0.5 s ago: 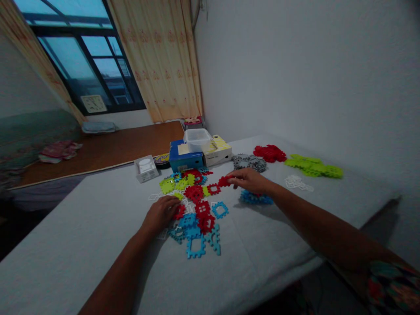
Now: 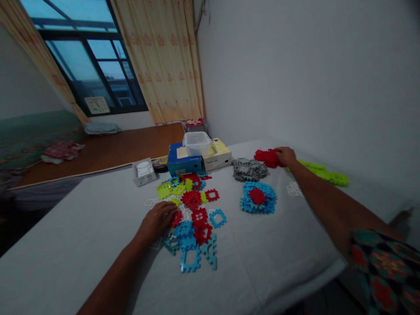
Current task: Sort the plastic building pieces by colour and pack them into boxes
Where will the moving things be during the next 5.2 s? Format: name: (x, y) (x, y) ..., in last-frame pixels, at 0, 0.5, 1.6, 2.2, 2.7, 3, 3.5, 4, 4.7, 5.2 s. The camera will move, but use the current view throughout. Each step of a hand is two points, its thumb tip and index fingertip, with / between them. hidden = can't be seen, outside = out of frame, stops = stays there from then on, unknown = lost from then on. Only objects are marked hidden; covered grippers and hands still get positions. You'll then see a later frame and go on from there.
red square frame tile: (212, 195) (212, 195) (256, 168) hidden hidden hidden hidden hidden hidden hidden
solid red tile: (258, 197) (258, 197) (258, 197) (258, 197) (256, 192) (265, 157) hidden hidden hidden hidden
red four-pane window tile: (199, 217) (199, 217) (199, 217) (199, 217) (199, 217) (199, 217) (199, 217) (199, 217) (202, 214) (246, 161)
right hand: (263, 155)/(266, 149) (241, 168)/(240, 164) (256, 170)/(254, 169) (255, 172)/(254, 169) (256, 199)/(248, 186) (267, 168)/(263, 155) (274, 147)/(275, 140) (222, 209)/(213, 202) (204, 216)/(200, 210) (249, 158)/(249, 155)

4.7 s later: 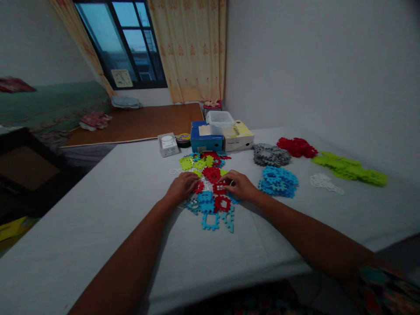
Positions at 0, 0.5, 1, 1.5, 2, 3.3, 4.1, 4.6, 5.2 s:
red four-pane window tile: (220, 187) (270, 144) (296, 141) hidden hidden hidden hidden hidden hidden
red gear-edged tile: hidden hidden hidden hidden hidden (214, 178) (217, 173) (273, 145) hidden
right hand: (222, 189)/(218, 183) (274, 141)/(274, 138) (294, 134)/(296, 134) (226, 175)/(219, 167) (219, 182)/(212, 176) (309, 132)/(307, 129) (217, 181)/(213, 170) (268, 150)/(268, 147) (297, 131)/(296, 130)

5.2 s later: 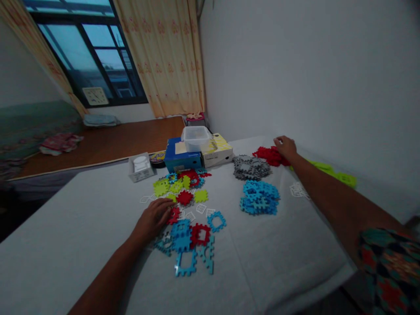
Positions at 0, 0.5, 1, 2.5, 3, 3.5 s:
red pentagon tile: (185, 198) (185, 198) (187, 196) (262, 153) hidden hidden
right hand: (273, 141)/(272, 140) (197, 201)/(193, 194) (190, 196)/(191, 197) (263, 153)/(266, 148) (274, 132)/(268, 134) (213, 209)/(206, 206)

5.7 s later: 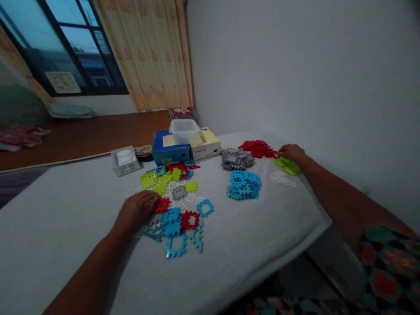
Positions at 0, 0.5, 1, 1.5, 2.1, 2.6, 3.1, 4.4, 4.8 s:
small red tile: (275, 155) (275, 146) hidden hidden hidden hidden hidden hidden hidden
blue pentagon frame tile: (205, 208) (205, 208) (205, 208) (206, 209) (214, 202) (240, 179) hidden hidden hidden
grey patterned square tile: (179, 192) (179, 192) (179, 192) (179, 192) (179, 192) (179, 192) (179, 192) (179, 192) (189, 191)
lime green toothed tile: hidden hidden hidden hidden hidden hidden hidden (160, 191) (168, 194)
left hand: (158, 200)/(160, 198) (158, 200)/(159, 198) (158, 200)/(160, 199) (156, 200)/(159, 199) (156, 200)/(159, 199) (158, 200)/(160, 198) (153, 198)/(156, 196) (141, 195)/(145, 193) (156, 208)/(161, 203)

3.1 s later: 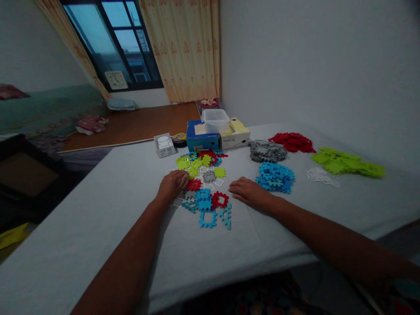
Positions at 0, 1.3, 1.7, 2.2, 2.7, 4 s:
grey patterned square tile: (209, 177) (209, 177) (218, 175) (228, 171) stops
red square lattice tile: (194, 185) (194, 185) (194, 185) (211, 184) (215, 186) hidden
lime green toothed tile: hidden (192, 172) (199, 175) (203, 176) (203, 176) (206, 174)
solid grey tile: hidden hidden hidden (194, 193) (198, 199) (201, 202)
left hand: (188, 176)/(189, 175) (178, 173)/(180, 172) (190, 185)/(193, 182) (187, 181)/(190, 175) (202, 191)/(199, 178) (188, 177)/(190, 180)

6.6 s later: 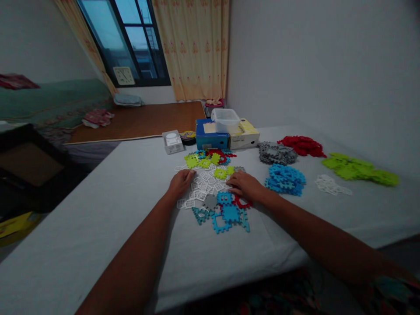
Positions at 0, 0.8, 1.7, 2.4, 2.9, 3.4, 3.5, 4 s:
lime green toothed tile: (221, 173) (221, 173) (221, 173) (223, 168) (302, 146) hidden hidden hidden

